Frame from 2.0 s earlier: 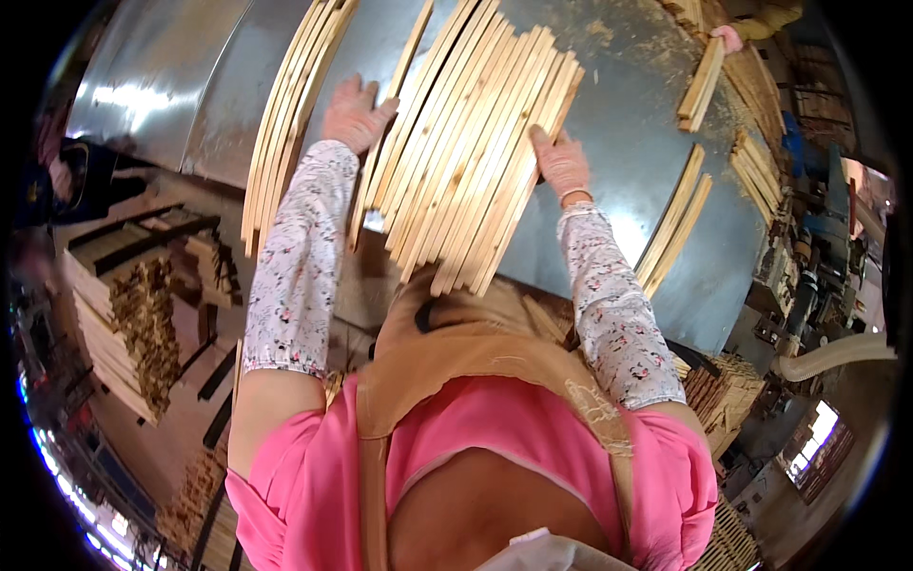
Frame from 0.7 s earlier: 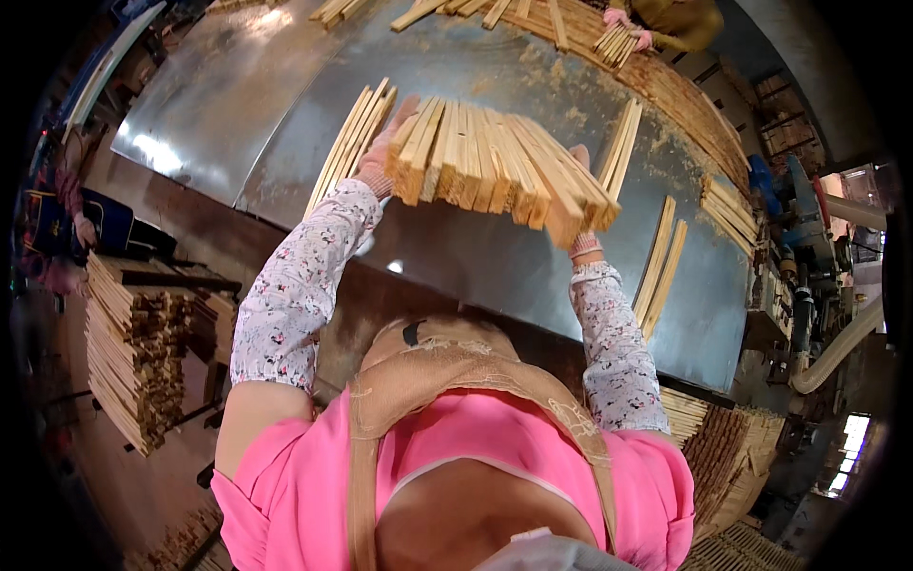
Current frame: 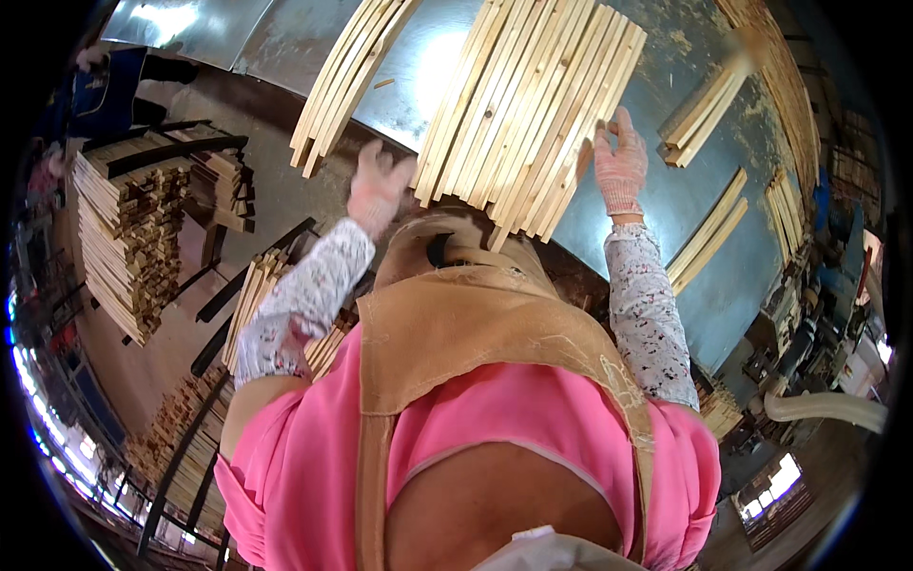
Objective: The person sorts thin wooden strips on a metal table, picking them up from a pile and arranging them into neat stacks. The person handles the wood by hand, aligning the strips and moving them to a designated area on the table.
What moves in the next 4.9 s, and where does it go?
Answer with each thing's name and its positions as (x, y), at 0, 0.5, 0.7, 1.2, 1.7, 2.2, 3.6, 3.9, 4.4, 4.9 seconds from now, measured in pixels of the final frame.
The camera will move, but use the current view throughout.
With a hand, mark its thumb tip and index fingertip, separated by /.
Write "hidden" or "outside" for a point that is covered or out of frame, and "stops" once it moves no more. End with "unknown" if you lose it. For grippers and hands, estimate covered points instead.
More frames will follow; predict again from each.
wide bundle of wooden strips: (525, 114) (525, 114) (525, 114) (525, 114) (525, 114) (525, 114) (557, 74) (546, 77) (529, 92) (535, 94)
small bunch of wooden strips: (705, 114) (705, 114) (705, 114) (705, 114) (705, 114) (705, 114) (737, 85) (724, 103) (611, 145) hidden
thin wooden strip: hidden hidden (454, 100) (405, 40) (394, 51) hidden hidden hidden hidden hidden
flat wooden strip: hidden hidden (485, 97) (536, 80) (508, 112) (437, 72) hidden hidden hidden hidden
left hand: (412, 164)/(388, 145) (430, 209)/(436, 200) (424, 213)/(439, 204) (364, 154)/(357, 144) (340, 165)/(326, 161) (386, 118)/(349, 75) (455, 88)/(435, 62) (448, 92)/(435, 66) (459, 85)/(439, 59) (453, 77)/(432, 48)
right hand: (597, 132)/(614, 108) (466, 129)/(494, 111) (455, 126)/(473, 118) (553, 100)/(506, 106) (573, 81)/(562, 74) (437, 27)/(422, 16) (654, 108)/(695, 112) (683, 122)/(684, 127) (579, 197)/(550, 191) (592, 201)/(613, 193)

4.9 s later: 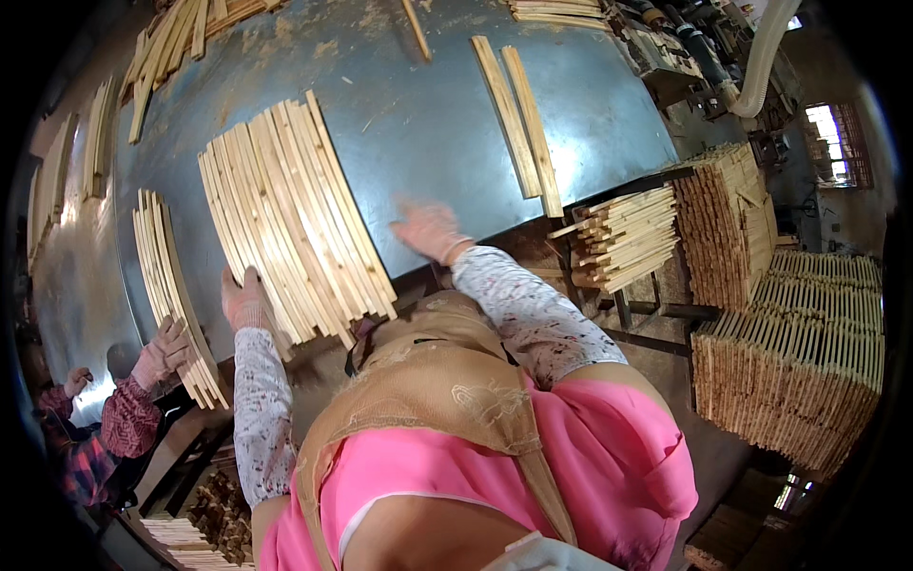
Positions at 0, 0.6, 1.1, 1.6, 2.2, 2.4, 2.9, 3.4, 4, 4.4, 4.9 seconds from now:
long wooden strip: (415, 29) (415, 29) (424, 51) (401, 103) (313, 96) (301, 106) (374, 237) (417, 451) (385, 528) (331, 522) hidden
pale wooden strip: (506, 117) (519, 131) (500, 102) (507, 128) (380, 244) (346, 171) (346, 171) (347, 205) (361, 186) (332, 223) (268, 338)
pale wooden strip: (534, 131) (527, 119) (518, 114) (511, 109) (369, 194) (348, 157) (348, 157) (351, 197) (367, 173) (344, 204) (272, 294)
left hand: (247, 272)/(224, 269) (439, 162)/(409, 146) (393, 152)/(378, 146) (404, 179)/(405, 174) (346, 186)/(346, 176) (349, 201)/(351, 186) (393, 241)/(358, 222) (425, 439)/(426, 432) (369, 492)/(376, 494) (329, 501)/(332, 492) (332, 352)/(315, 335)
right hand: (401, 219)/(410, 193) (541, 179)/(554, 162) (534, 174)/(545, 147) (510, 179)/(527, 145) (404, 271)/(401, 233) (389, 242)/(380, 227) (437, 191)/(417, 187) (333, 190)/(347, 159) (339, 149)/(353, 150) (316, 189)/(319, 193) (253, 290)/(258, 243)

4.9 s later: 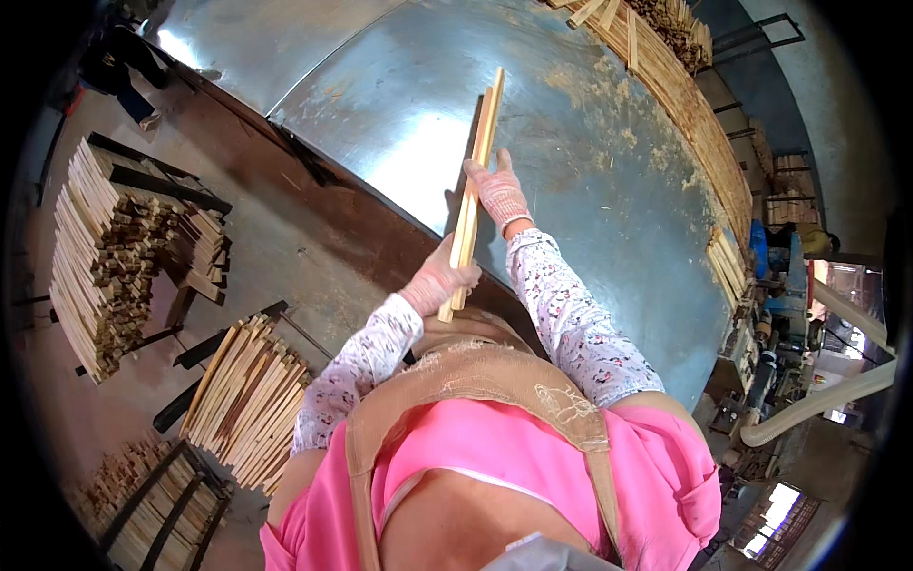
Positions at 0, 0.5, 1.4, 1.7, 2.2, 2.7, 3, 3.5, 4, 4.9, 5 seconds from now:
pale wooden strip: (466, 203) (479, 171) (454, 107) (432, 83) (434, 80) (395, 86) (400, 77) (407, 83) stops
pale wooden strip: (479, 188) (494, 165) (627, 36) hidden hidden hidden hidden hidden hidden hidden hidden
loose bunch of wooden strips: (728, 266) (728, 266) (728, 266) (728, 266) (728, 266) (728, 266) (728, 266) (728, 266) (740, 263) (661, 209) (645, 206)
left hand: (472, 268)/(461, 244) (469, 203)/(474, 213) (416, 132)/(428, 142) (403, 104)/(424, 118) (398, 84)/(427, 109) (347, 137)/(343, 138) (352, 128)/(339, 99) (632, 215)/(627, 191) (716, 235)/(718, 213) (639, 262)/(622, 240) (628, 261)/(609, 242)
right hand: (471, 168)/(501, 156) (487, 164)/(491, 161) (620, 49)/(614, 55) (513, 120)/(517, 122) (493, 164)/(495, 165) (481, 177)/(484, 171) (510, 217)/(509, 206) (653, 275)/(652, 269) (713, 261)/(710, 258) (649, 252)/(641, 252) (644, 245)/(638, 246)

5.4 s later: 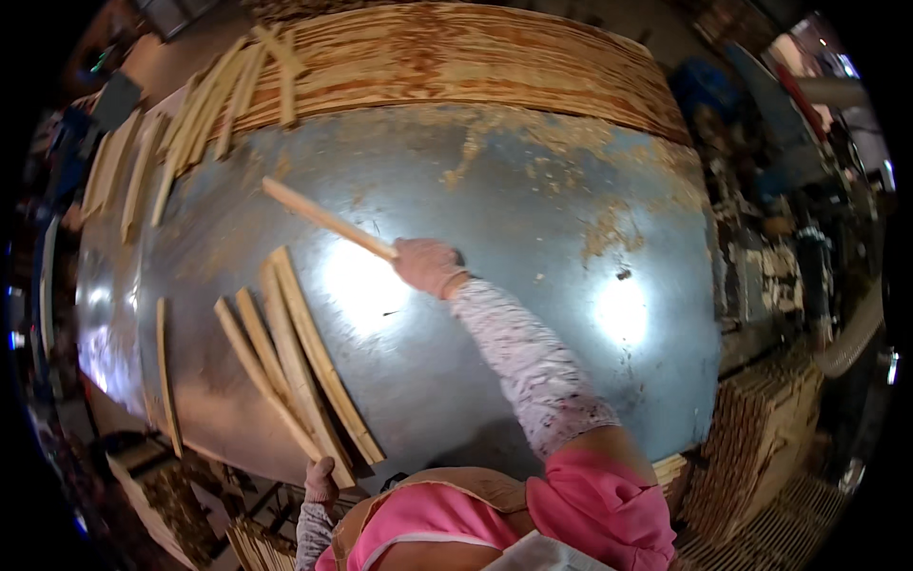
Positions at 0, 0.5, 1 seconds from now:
loose bunch of wooden strips: (302, 368) (293, 343) (350, 335)
narrow wooden strip: (349, 231) (677, 227) (586, 265)
left hand: (328, 461)/(329, 446) (308, 420)/(318, 415) (364, 401)/(359, 382)
right hand: (400, 257)/(408, 255) (678, 287)/(680, 293) (587, 314)/(594, 306)

